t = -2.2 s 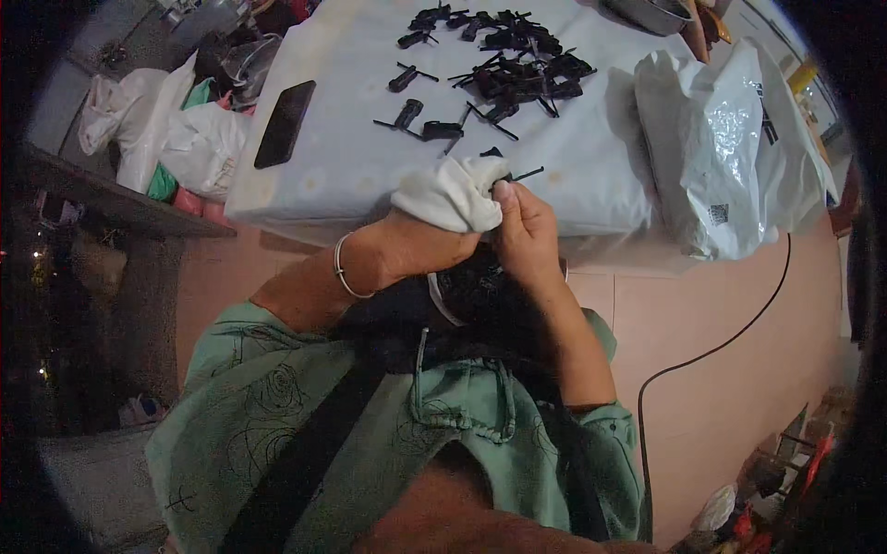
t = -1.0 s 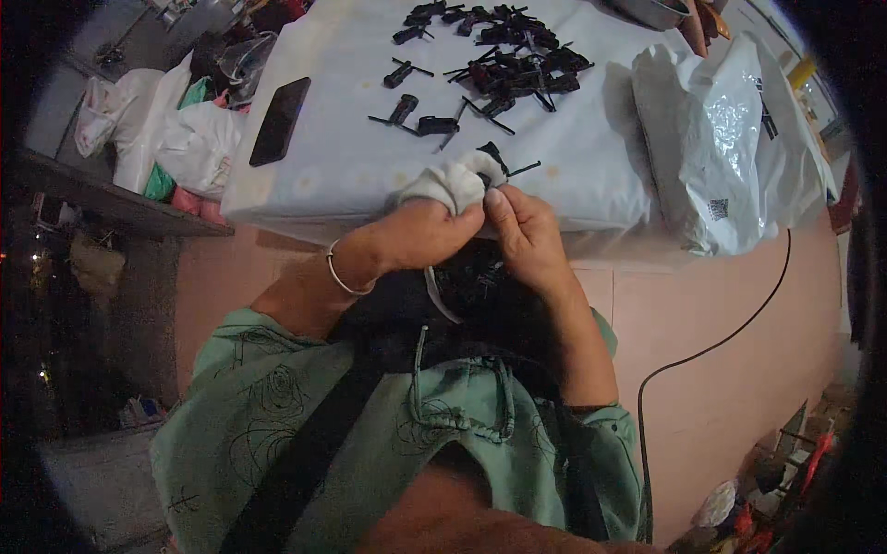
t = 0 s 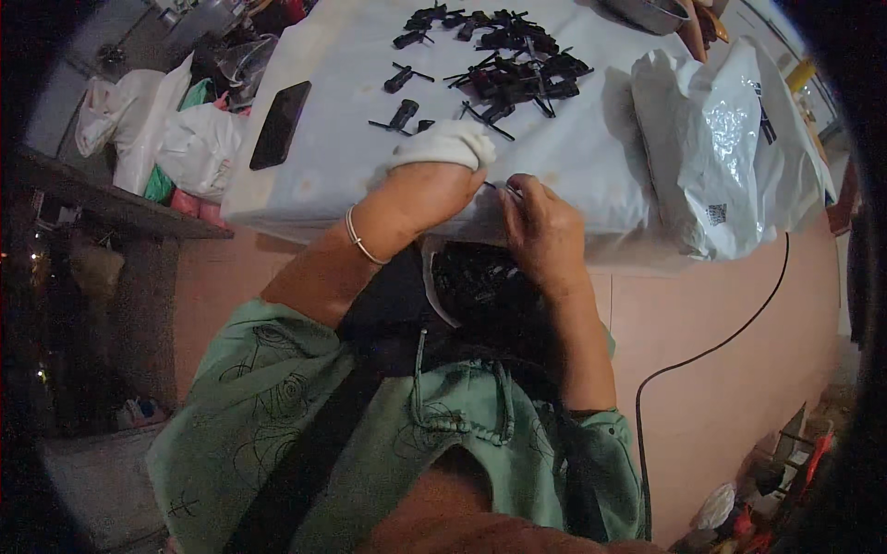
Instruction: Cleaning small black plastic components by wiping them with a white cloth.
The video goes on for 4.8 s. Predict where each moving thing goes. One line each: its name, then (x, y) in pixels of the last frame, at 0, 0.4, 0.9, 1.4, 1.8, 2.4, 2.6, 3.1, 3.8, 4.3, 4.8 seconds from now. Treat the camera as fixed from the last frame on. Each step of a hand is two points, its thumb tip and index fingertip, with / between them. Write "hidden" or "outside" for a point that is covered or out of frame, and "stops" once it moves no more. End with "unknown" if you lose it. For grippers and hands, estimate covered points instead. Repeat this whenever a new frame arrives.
white cloth: (446, 145) (443, 158) (459, 172) (450, 193) (425, 163) (444, 183) (449, 199) (409, 146) (438, 200) (454, 188) (436, 192)
black T-shaped plastic component: (493, 186) (477, 191) (501, 179) (497, 185) (457, 161) (479, 185) (483, 188) hidden hidden hidden hidden
black T-shaped plastic component: (427, 125) (427, 125) (427, 125) (427, 125) (427, 125) (427, 125) (427, 125) (447, 136) (494, 210) (498, 203) (480, 195)
left hand: (486, 165)/(477, 154) (475, 174)/(481, 158) (492, 193)/(495, 179) (495, 203)/(501, 175) (463, 175)/(465, 146) (478, 206)/(487, 184) (485, 221)/(489, 205) (451, 161)/(452, 135) (477, 212)/(497, 189) (488, 208)/(492, 194) (482, 209)/(485, 181)
right hand: (513, 198)/(515, 185) (487, 209)/(491, 195) (507, 186)/(510, 188) (496, 190)/(490, 212) (482, 214)/(483, 206) (486, 202)/(493, 221) (483, 200)/(486, 220) (521, 183)/(515, 213) (522, 190)/(518, 188) (489, 224)/(493, 220) (504, 195)/(506, 216)

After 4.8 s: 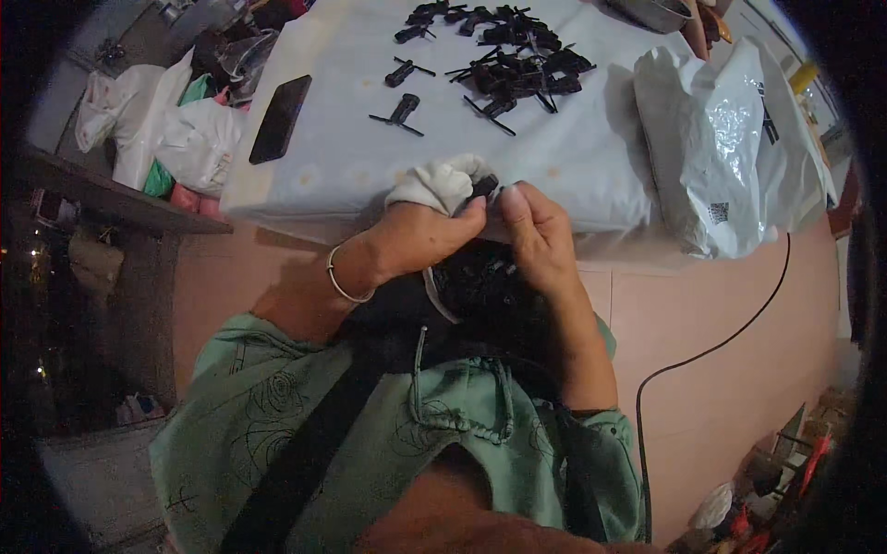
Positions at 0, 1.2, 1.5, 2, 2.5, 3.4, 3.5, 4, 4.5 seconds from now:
white cloth: (438, 186) (438, 169) (453, 195) (454, 195) (456, 195) (419, 143) (421, 147) (420, 176) (440, 174)
black T-shaped plastic component: (482, 188) (468, 173) (494, 194) (492, 196) (495, 196) hidden hidden hidden hidden
black T-shaped plastic component: (403, 108) (403, 108) (403, 108) (403, 108) (403, 108) (464, 143) (466, 144) (479, 169) (498, 193)
left hand: (484, 203)/(487, 176) (465, 186)/(481, 159) (486, 212)/(501, 189) (483, 216)/(495, 178) (486, 217)/(496, 199) (444, 137)/(444, 127) (447, 145)/(447, 135) (468, 182)/(464, 172) (478, 178)/(483, 170)
right hand: (506, 189)/(508, 211) (502, 205)/(501, 202) (495, 200)/(503, 203) (498, 199)/(500, 214) (490, 203)/(493, 219) (505, 185)/(505, 193) (508, 184)/(507, 189) (513, 182)/(517, 173) (503, 197)/(509, 177)

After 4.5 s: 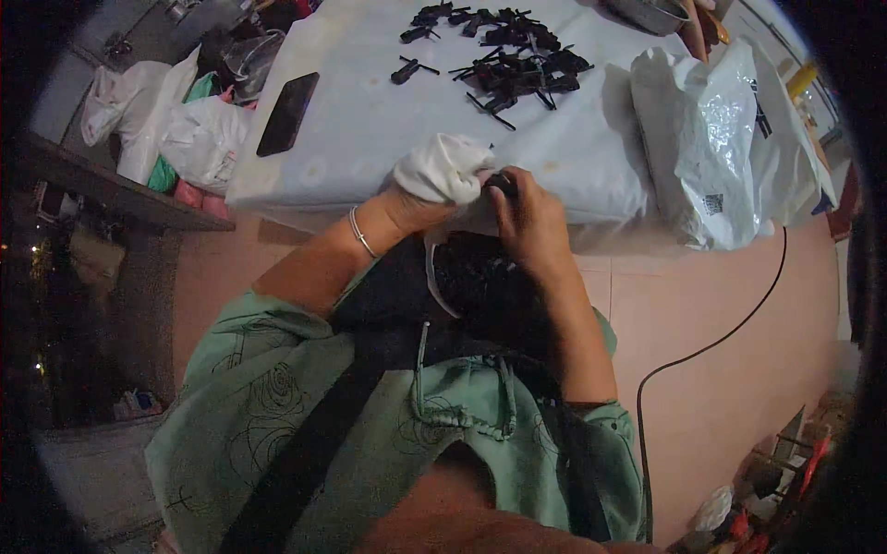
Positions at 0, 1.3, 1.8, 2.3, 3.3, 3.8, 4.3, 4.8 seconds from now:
white cloth: (442, 168) (455, 197) (442, 161) (455, 175) (469, 100) (446, 187) (461, 170) (458, 182)
black T-shaped plastic component: (498, 184) (499, 184) (471, 160) (487, 180) hidden hidden hidden hidden
black T-shaped plastic component: (500, 102) (500, 102) (500, 102) (500, 102) (504, 157) (505, 190) (506, 178) (506, 179)
left hand: (479, 172)/(484, 164) (492, 207)/(496, 186) (477, 176)/(480, 154) (485, 195)/(494, 180) (506, 117)/(499, 104) (499, 193)/(500, 181) (499, 192)/(509, 178) (502, 198)/(505, 175)
right hand: (502, 190)/(508, 171) (496, 189)/(488, 206) (496, 212)/(497, 204) (498, 196)/(499, 208) (523, 180)/(523, 204) (527, 179)/(525, 170) (509, 199)/(517, 192) (511, 190)/(513, 207)

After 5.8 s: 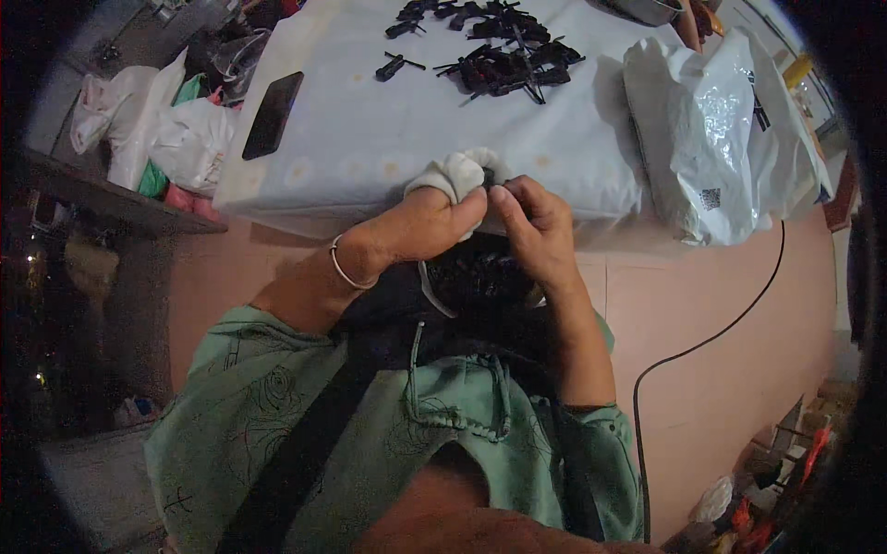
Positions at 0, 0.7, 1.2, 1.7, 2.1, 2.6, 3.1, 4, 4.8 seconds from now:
white cloth: (455, 175) (429, 93) (445, 129) (399, 136) (428, 159) (447, 179) (436, 187) (436, 175) (446, 203)
bunch of black plastic components: (496, 72) (496, 72) (512, 120) (500, 116) stops
black T-shaped plastic component: hidden hidden hidden (498, 154) (476, 171) (493, 183) (484, 187) (467, 168) (480, 192)
left hand: (485, 193)/(497, 177) (475, 113)/(485, 84) (487, 148)/(486, 136) (445, 141)/(456, 118) (460, 163)/(472, 158) (485, 189)/(489, 167) (484, 202)/(489, 182) (470, 189)/(480, 165) (485, 223)/(486, 201)
right hand: (497, 192)/(497, 202) (514, 194)/(515, 217) (528, 173)/(531, 174) (521, 176)/(527, 170) (502, 194)/(505, 184) (475, 214)/(491, 204) (502, 192)/(503, 208) (497, 204)/(496, 198) (481, 200)/(479, 222)

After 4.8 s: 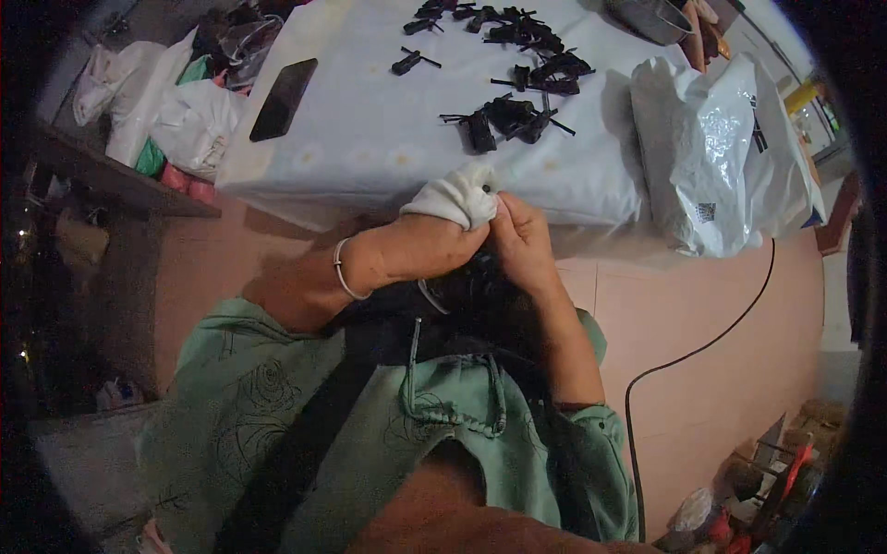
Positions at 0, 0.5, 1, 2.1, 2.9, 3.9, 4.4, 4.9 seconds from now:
white cloth: (455, 198) (435, 118) (445, 150) (460, 169) (450, 176) (466, 186) (465, 187) (417, 189)
black T-shaped plastic component: hidden hidden (510, 164) (501, 204) (493, 186) (501, 189) (502, 188) hidden
left hand: (492, 219)/(493, 199) (466, 125)/(489, 111) (486, 159)/(498, 138) (500, 196)/(510, 188) (496, 201)/(504, 176) (491, 200)/(507, 180) (493, 206)/(503, 191) (460, 204)/(469, 188)
right hand: (489, 197)/(484, 219) (510, 191)/(516, 204) (502, 175)/(521, 153) (504, 221)/(506, 180) (514, 190)/(515, 205) (501, 199)/(501, 202) (499, 196)/(500, 213) (502, 166)/(520, 151)

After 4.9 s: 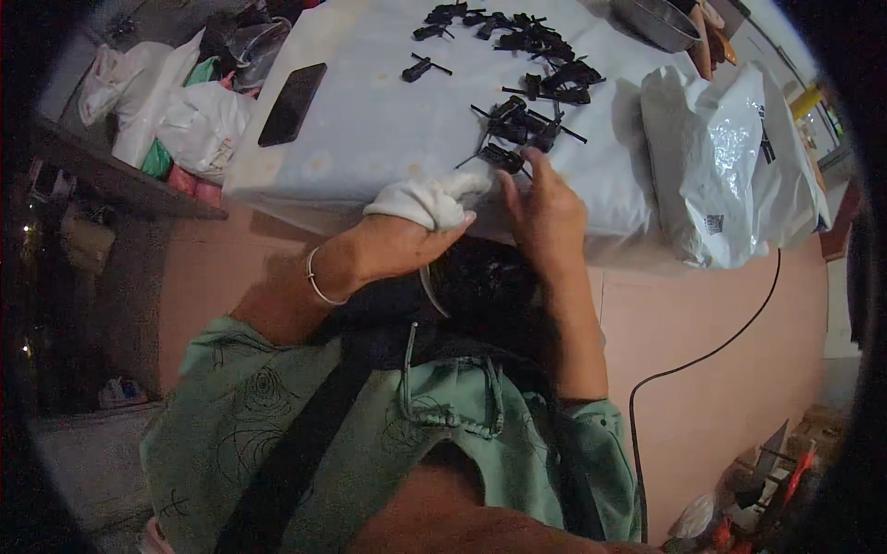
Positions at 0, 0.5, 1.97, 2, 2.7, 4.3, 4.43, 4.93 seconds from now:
white cloth: (427, 199) (463, 175) (445, 167) (448, 170) (465, 205) (456, 230) (458, 228) (458, 190)
black T-shaped plastic component: (503, 158) (509, 197) (479, 164) (482, 167) (502, 197) hidden hidden hidden
black T-shaped plastic component: hidden (504, 130) (504, 130) (504, 130) (504, 130) (503, 219) (504, 209) (503, 197)
left hand: (470, 215)/(479, 198) (491, 204)/(502, 186) (482, 178)/(485, 153) (483, 182)/(488, 158) (504, 225)/(507, 206) (478, 178)/(490, 188) (495, 192)/(507, 199) (506, 220)/(512, 194)
right hand: (512, 176)/(529, 161) (505, 208)/(517, 182) (503, 220)/(500, 214) (504, 218)/(502, 212) (502, 206)/(500, 223) (519, 215)/(513, 196) (516, 215)/(516, 191) (518, 202)/(525, 213)

